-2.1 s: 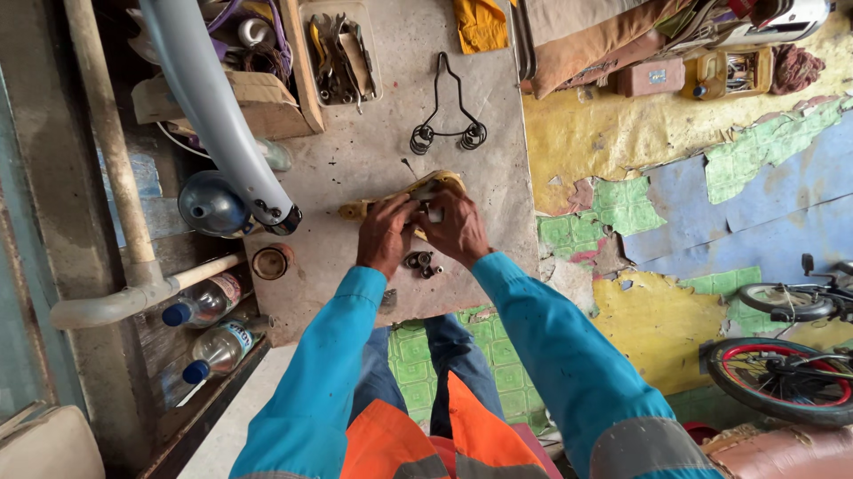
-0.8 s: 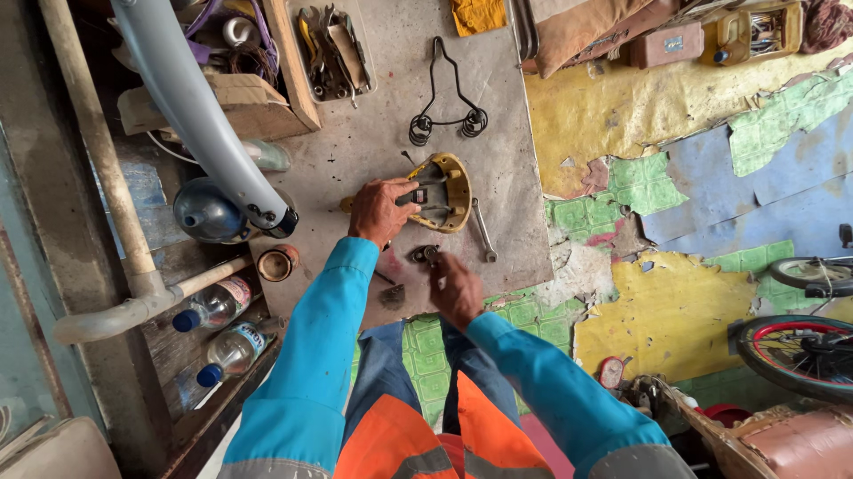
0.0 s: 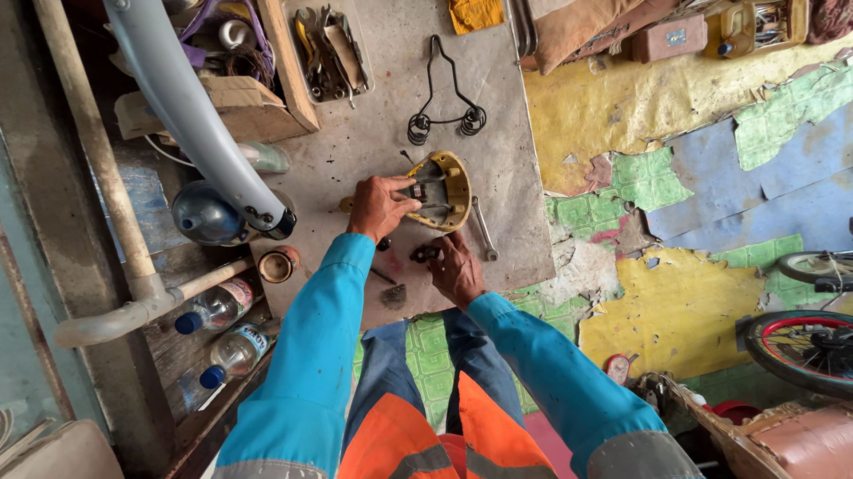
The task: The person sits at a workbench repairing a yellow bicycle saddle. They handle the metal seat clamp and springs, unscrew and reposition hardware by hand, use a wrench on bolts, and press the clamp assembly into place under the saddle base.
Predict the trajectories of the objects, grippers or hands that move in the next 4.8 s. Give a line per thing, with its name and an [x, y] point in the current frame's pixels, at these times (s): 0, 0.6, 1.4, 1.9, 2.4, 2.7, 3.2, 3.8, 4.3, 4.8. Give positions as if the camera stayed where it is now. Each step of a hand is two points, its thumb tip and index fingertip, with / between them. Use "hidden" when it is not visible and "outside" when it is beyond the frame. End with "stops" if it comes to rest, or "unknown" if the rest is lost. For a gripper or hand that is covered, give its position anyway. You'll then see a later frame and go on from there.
yellow bicycle saddle: [426, 194] [418, 193] [417, 189] [416, 185] [412, 183] stops
dark metal seat clamp: [417, 192] [412, 190] [407, 184] [405, 183] [400, 177] [394, 178] [405, 181] stops
round metal clamp plate: [429, 251] [443, 209] [424, 198] [421, 195] [415, 193] [409, 188] [417, 190] stops
left hand: [423, 203]/[420, 174] [419, 201]/[410, 177] [413, 196]/[403, 175] [409, 191]/[403, 173] [404, 180]/[401, 168] [395, 175]/[396, 172] [405, 174]/[407, 175] [410, 177]/[409, 180] [413, 183]/[407, 176] [413, 194]/[406, 168]
right hand: [427, 257]/[430, 239] [444, 209]/[446, 200] [422, 196]/[424, 183] [415, 195]/[417, 185] [418, 197]/[422, 188] [435, 191]/[439, 183] [423, 193]/[424, 181] [415, 213]/[403, 203] [414, 213]/[416, 191] [422, 189]/[421, 183]

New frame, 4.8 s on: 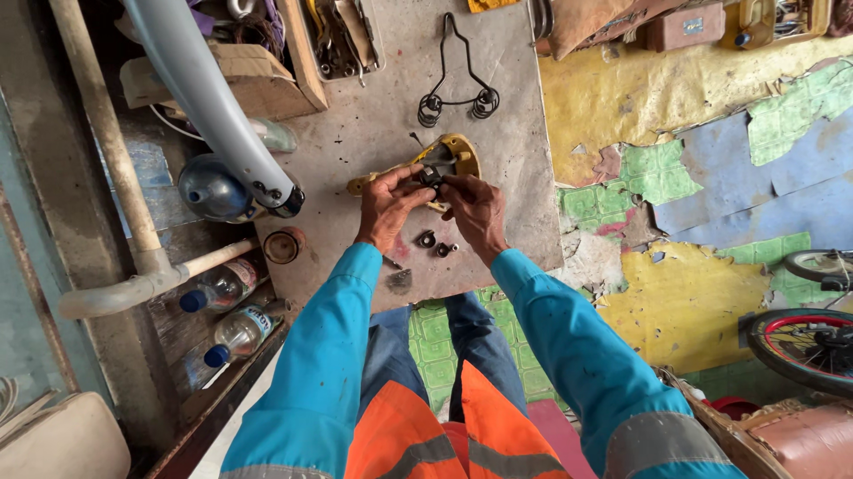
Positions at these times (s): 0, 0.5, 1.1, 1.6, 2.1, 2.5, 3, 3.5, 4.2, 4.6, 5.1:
yellow bicycle saddle: [433, 173] [433, 173] [433, 173] [433, 173] [433, 173] [433, 173] [433, 173] [433, 173] [426, 167] [434, 160] [420, 157]
round metal clamp plate: [426, 238] [426, 238] [426, 238] [426, 238] [426, 238] [426, 238] [426, 238] [426, 238] [426, 238] [431, 210] [437, 154]
left hand: [434, 189]/[427, 162] [428, 197]/[424, 170] [420, 180]/[423, 153] [420, 178]/[424, 154] [415, 187]/[421, 161] [414, 189]/[423, 165] [418, 194]/[426, 168] [415, 193]/[427, 168] [415, 186]/[422, 163] [424, 180]/[432, 158] [405, 184]/[419, 162]
right hand: [442, 185]/[441, 179] [438, 190]/[435, 177] [438, 174]/[435, 160] [437, 175]/[436, 160] [433, 182]/[431, 168] [435, 183]/[431, 168] [437, 186]/[432, 170] [438, 189]/[430, 173] [430, 227]/[423, 208] [431, 217]/[424, 207] [446, 164]/[440, 152]

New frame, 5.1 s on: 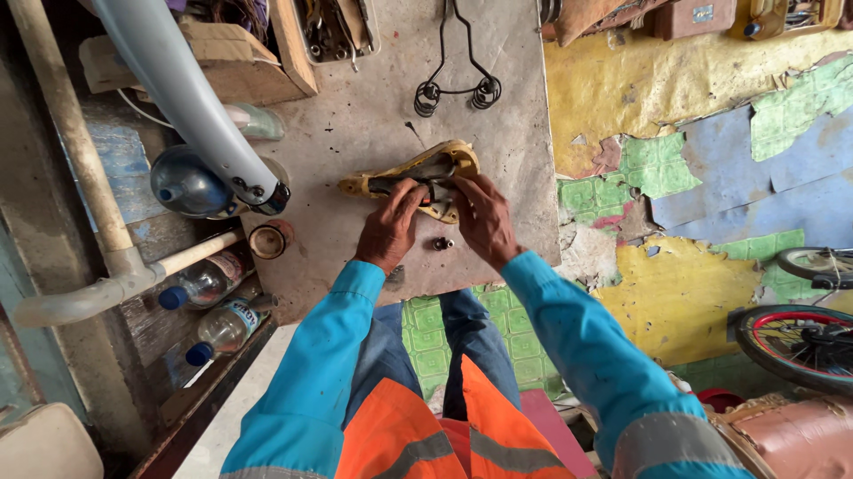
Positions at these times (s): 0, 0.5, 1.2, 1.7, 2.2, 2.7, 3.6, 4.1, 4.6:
yellow bicycle saddle: [426, 180] [416, 179] [405, 176] [409, 176] [414, 180] [420, 178] [416, 160] [408, 157] [409, 156]
dark metal seat clamp: [426, 194] [416, 191] [408, 189] [412, 188] [416, 190] [421, 188] [417, 171] [410, 169] [412, 167]
round metal clamp plate: [446, 181] [423, 176] [420, 175] [423, 173] [425, 177] [428, 175] [429, 161] [419, 157] [420, 156]
left hand: [409, 211]/[425, 188] [406, 204]/[416, 184] [400, 201]/[409, 176] [406, 199]/[413, 175] [409, 202]/[417, 177] [413, 199]/[423, 174] [409, 184]/[416, 158] [401, 178]/[407, 151] [404, 175]/[407, 149]
right hand: [457, 192]/[451, 178] [430, 179]/[420, 166] [437, 177]/[425, 162] [442, 180]/[428, 164] [439, 181]/[423, 166] [439, 180]/[421, 165] [441, 162]/[431, 149] [427, 156]/[420, 150] [424, 152]/[417, 143]

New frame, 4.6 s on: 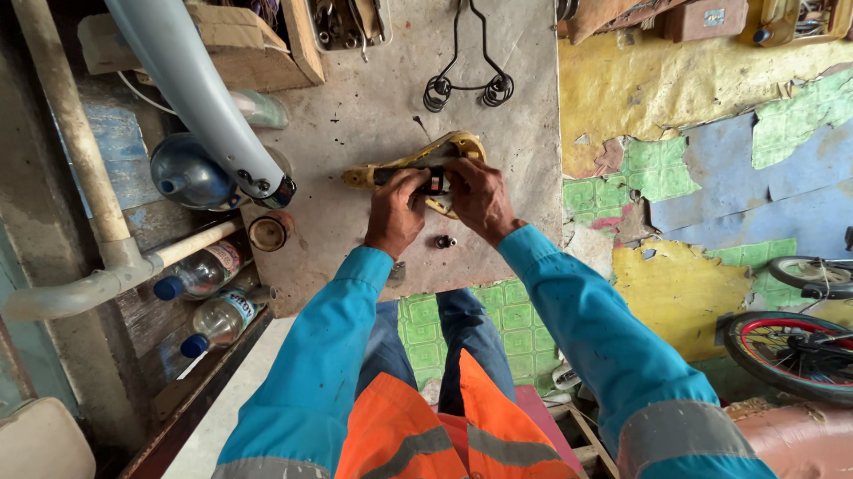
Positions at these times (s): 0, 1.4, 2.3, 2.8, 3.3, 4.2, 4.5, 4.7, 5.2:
yellow bicycle saddle: [432, 172] [417, 174] [434, 162] [438, 160] [446, 161] [467, 170] [474, 176] [480, 181] [489, 186]
dark metal seat clamp: [435, 184] [419, 187] [437, 174] [441, 171] [450, 170] [463, 175] [470, 181] [476, 186] [485, 193]
round metal clamp plate: [441, 170] [427, 173] [442, 161] [445, 157] [453, 157] hidden hidden hidden hidden
long dark bolt: hidden hidden [381, 233] [381, 233] [381, 233] [409, 256] [465, 226] [474, 218] [480, 218]
left hand: [425, 190]/[430, 165] [411, 194]/[415, 159] [433, 179]/[431, 153] [434, 172]/[435, 149] [446, 176]/[445, 146] [459, 180]/[456, 162] [465, 182]/[462, 168] [468, 184]/[466, 175] [491, 185]/[473, 189]
right hand: [449, 169]/[442, 160] [435, 172]/[435, 169] [446, 158]/[442, 157] [449, 154]/[445, 151] [454, 150]/[454, 145] [405, 258]/[415, 249] [464, 234]/[466, 238] [475, 229]/[476, 233] [480, 229]/[478, 236]

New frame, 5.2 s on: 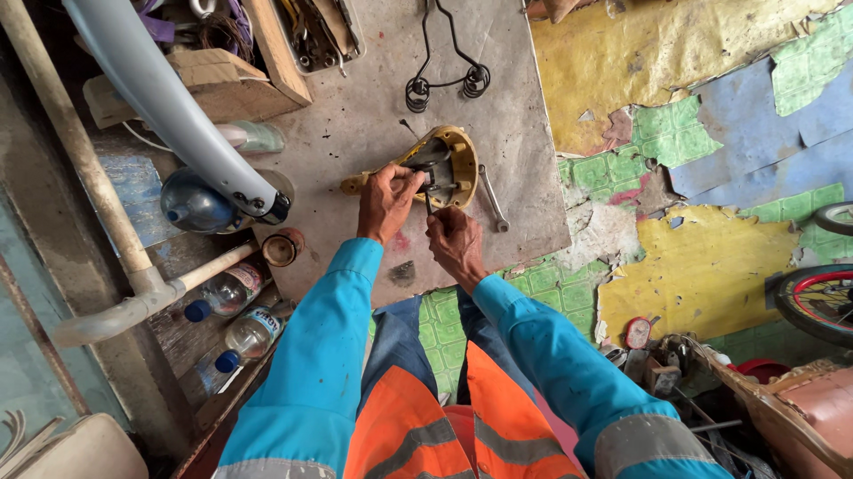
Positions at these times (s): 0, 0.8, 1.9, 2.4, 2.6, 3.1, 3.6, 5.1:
yellow bicycle saddle: [426, 170] [441, 166] [495, 146] [483, 153] [471, 154] [464, 160] [480, 156] [454, 171]
dark metal seat clamp: [424, 177] [437, 174] [493, 141] [480, 152] [466, 154] [460, 161] [478, 166] [450, 180]
long dark bolt: [428, 202] [459, 192] [469, 178] [457, 180] [449, 180] [454, 201] hidden [424, 232]
left hand: [426, 169]/[414, 176] [442, 165]/[432, 170] [495, 126]/[484, 143] [481, 138]/[471, 155] [469, 140]/[459, 159] [487, 158]/[453, 161] [495, 159]/[477, 162] [454, 174]/[448, 183]
right hand: [427, 211]/[428, 218] [466, 199]/[465, 203] [506, 188]/[505, 190] [484, 188]/[481, 197] [469, 191]/[466, 200] [473, 201]/[476, 204] [521, 170]/[518, 167] [465, 208]/[482, 168]

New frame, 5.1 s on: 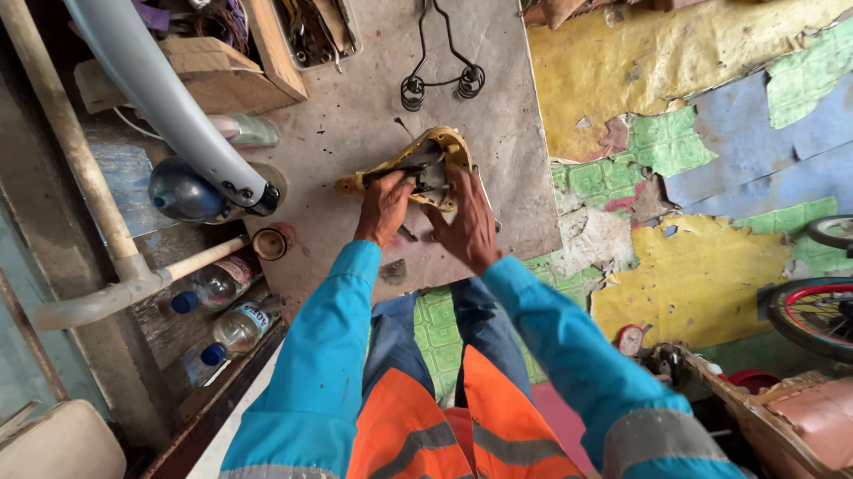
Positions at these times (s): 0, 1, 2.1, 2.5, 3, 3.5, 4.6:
yellow bicycle saddle: [420, 170] [388, 172] [382, 177] [380, 180] [390, 173] [390, 173] [372, 187]
dark metal seat clamp: [413, 178] [376, 186] [365, 187] [363, 196] [374, 225] [355, 241] [323, 255]
left hand: [417, 172]/[412, 182] [373, 165]/[387, 178] [361, 162]/[373, 180] [370, 178]/[374, 183] [389, 201]/[388, 193] [344, 222]/[355, 222] [309, 229]/[319, 227]
right hand: [428, 208]/[445, 167] [376, 201]/[381, 169] [379, 188]/[388, 174] [401, 186]/[406, 170] [403, 217]/[408, 202] [391, 229]/[387, 208] [397, 219]/[399, 216]

